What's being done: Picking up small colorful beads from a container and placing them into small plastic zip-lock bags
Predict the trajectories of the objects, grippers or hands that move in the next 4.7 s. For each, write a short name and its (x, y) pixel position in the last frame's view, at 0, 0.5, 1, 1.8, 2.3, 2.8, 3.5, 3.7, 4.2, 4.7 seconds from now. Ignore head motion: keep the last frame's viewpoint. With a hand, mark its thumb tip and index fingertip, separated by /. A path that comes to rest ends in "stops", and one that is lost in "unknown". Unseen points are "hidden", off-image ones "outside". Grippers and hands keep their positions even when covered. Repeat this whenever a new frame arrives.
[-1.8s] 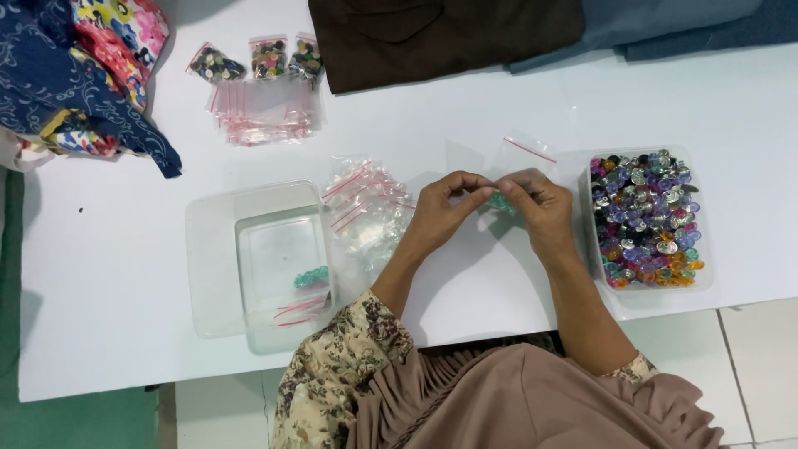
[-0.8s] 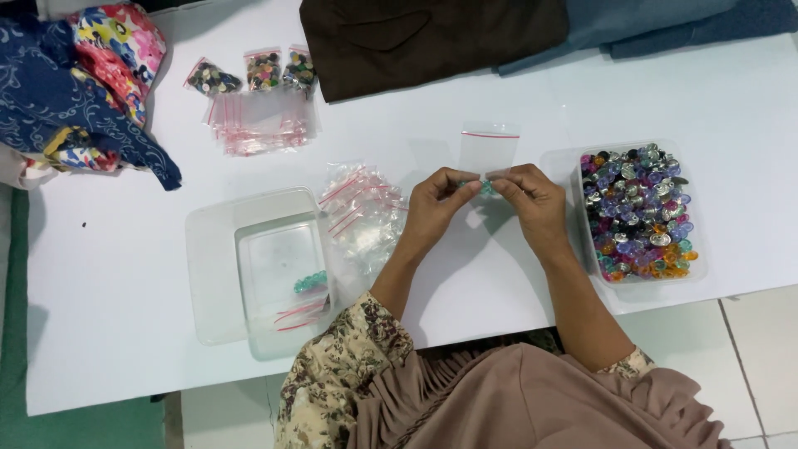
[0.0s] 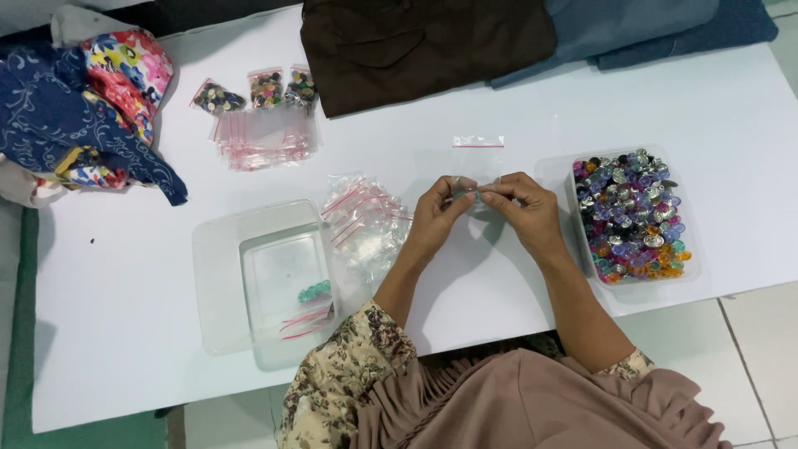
small zip-lock bag of teal beads: (478, 167) (481, 182) (490, 182) (494, 181) (493, 189) (477, 180) (473, 180) (471, 179) (480, 188) (483, 184)
left hand: (477, 194)/(475, 184) (476, 194)/(477, 188) (477, 195)/(475, 188) (485, 206)/(477, 198) (488, 207)/(482, 200) (475, 196)/(472, 194) (475, 192)/(470, 187) (476, 195)/(471, 191) (479, 196)/(475, 188) (484, 200)/(477, 193)

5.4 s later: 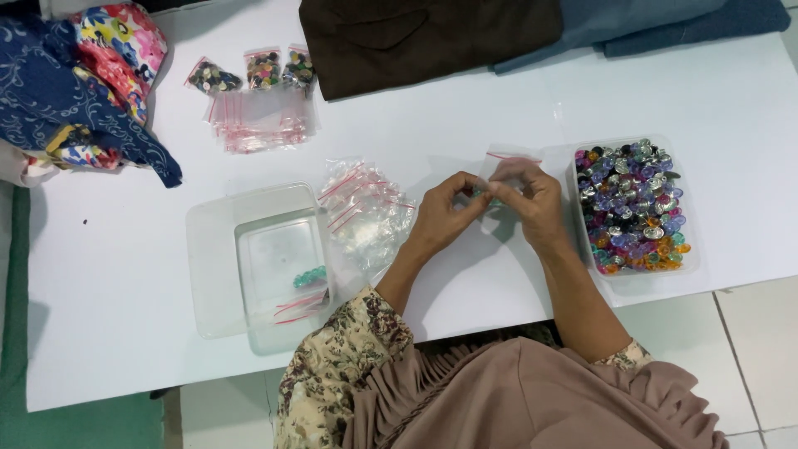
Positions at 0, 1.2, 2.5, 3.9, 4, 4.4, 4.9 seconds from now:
small zip-lock bag of teal beads: (509, 177) (491, 168) (490, 168) (496, 177) stops
left hand: (495, 196)/(488, 190) (480, 183)/(477, 179) (482, 183)/(479, 179) (485, 192)/(477, 186) (489, 191)/(481, 188) (489, 194)/(481, 182) (483, 183)/(480, 176)
right hand: (489, 186)/(495, 181) (513, 170)/(514, 165) (486, 183)/(491, 176) (481, 189)/(486, 177) (485, 187)/(489, 175) (494, 178)/(496, 171) (485, 186)/(489, 175)

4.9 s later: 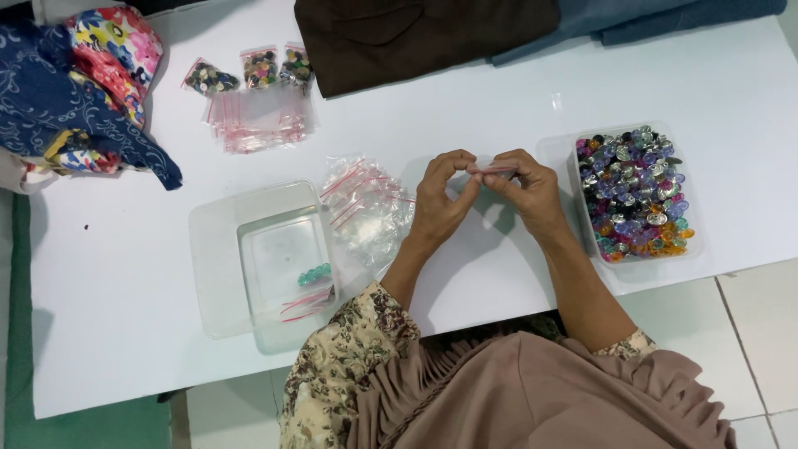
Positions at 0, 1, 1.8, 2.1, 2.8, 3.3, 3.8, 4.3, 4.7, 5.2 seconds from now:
small zip-lock bag of teal beads: (491, 175) (489, 173) (484, 173) (482, 172) (477, 168) (473, 166) (469, 169) (468, 173) (477, 165) (490, 172)
right hand: (481, 180)/(484, 169) (463, 194)/(467, 181) (464, 184)/(467, 188) (474, 190)/(487, 194) (468, 185)/(482, 194) (477, 180)/(481, 188) (474, 192)/(483, 190) (456, 194)/(477, 203) (467, 186)/(476, 183) (479, 176)/(482, 166)

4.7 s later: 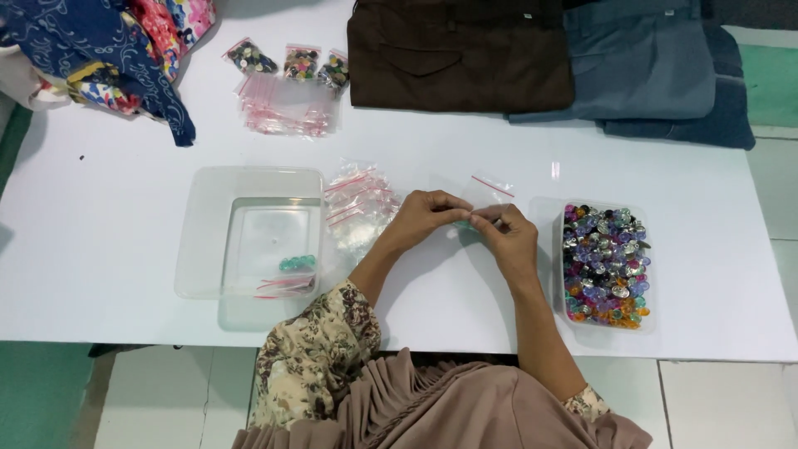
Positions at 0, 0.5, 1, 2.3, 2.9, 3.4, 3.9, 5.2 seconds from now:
small zip-lock bag of teal beads: (481, 202) (489, 211) (487, 215) (483, 222) (477, 218) (479, 222) (477, 218) (297, 238)
left hand: (470, 215)/(469, 205) (480, 221)/(477, 214) (484, 227)/(480, 220) (477, 213)/(475, 208) (478, 216)/(476, 207) (479, 218)/(478, 215) (474, 215)/(473, 212) (259, 247)/(254, 242)
right hand: (467, 219)/(476, 218) (481, 213)/(485, 204) (494, 208)/(499, 203) (502, 215)/(502, 212) (500, 216)/(499, 213) (491, 220)/(492, 216) (485, 218)/(486, 213) (275, 249)/(272, 246)

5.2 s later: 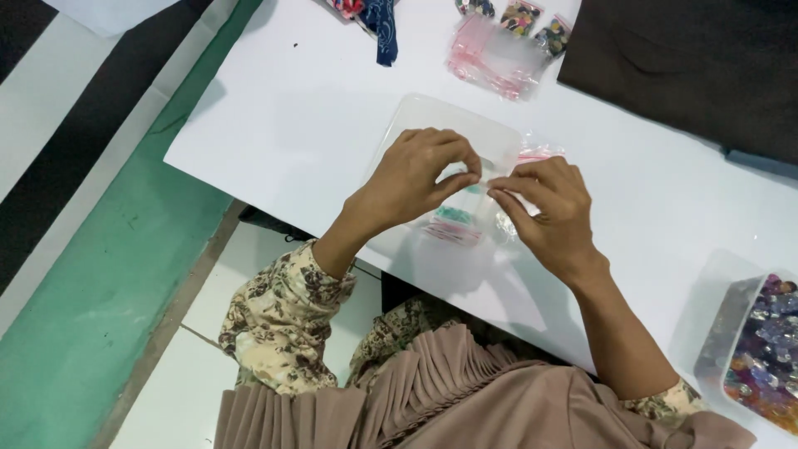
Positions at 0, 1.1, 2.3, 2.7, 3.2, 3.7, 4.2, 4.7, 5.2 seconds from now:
small zip-lock bag of teal beads: (481, 185) (459, 220) (458, 208) stops
left hand: (473, 179)/(471, 173) (448, 224)/(442, 223) (742, 358)/(756, 351) (736, 367)/(764, 354) (787, 386)/outside (788, 378)/(788, 375) (772, 375)/outside (783, 378)/outside (696, 285)/(705, 272)
right hand: (492, 187)/(493, 183) (468, 235)/(469, 230) outside outside outside outside (786, 398)/outside outside (733, 306)/(748, 300)

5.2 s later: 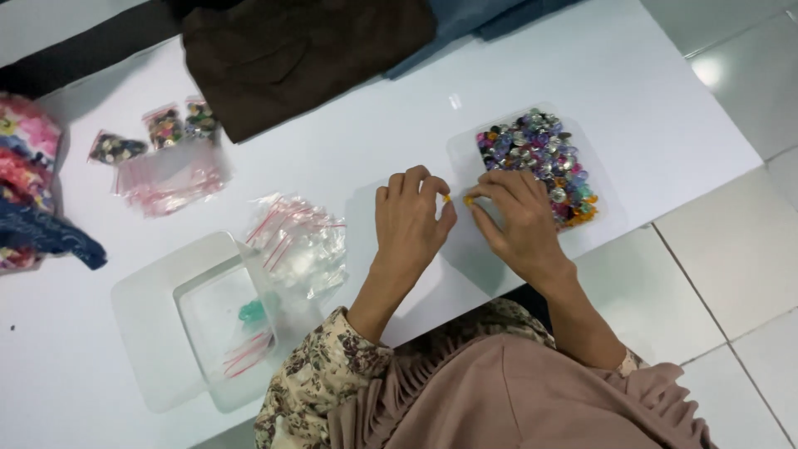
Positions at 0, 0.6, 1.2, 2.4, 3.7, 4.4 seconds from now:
orange bead: (446, 198) (416, 201) (390, 204) stops
orange bead: (469, 200) (402, 198) stops
left hand: (447, 207)/(441, 195) (395, 207)/(389, 199) (484, 225)/(489, 213) (546, 186)/(544, 182) (400, 223)/(388, 214) (524, 216)/(527, 215)
right hand: (470, 205)/(469, 196) (407, 205)/(401, 196) (514, 223)/(507, 207) (565, 201)/(572, 194) (408, 217)/(403, 208) (520, 271)/(518, 263)

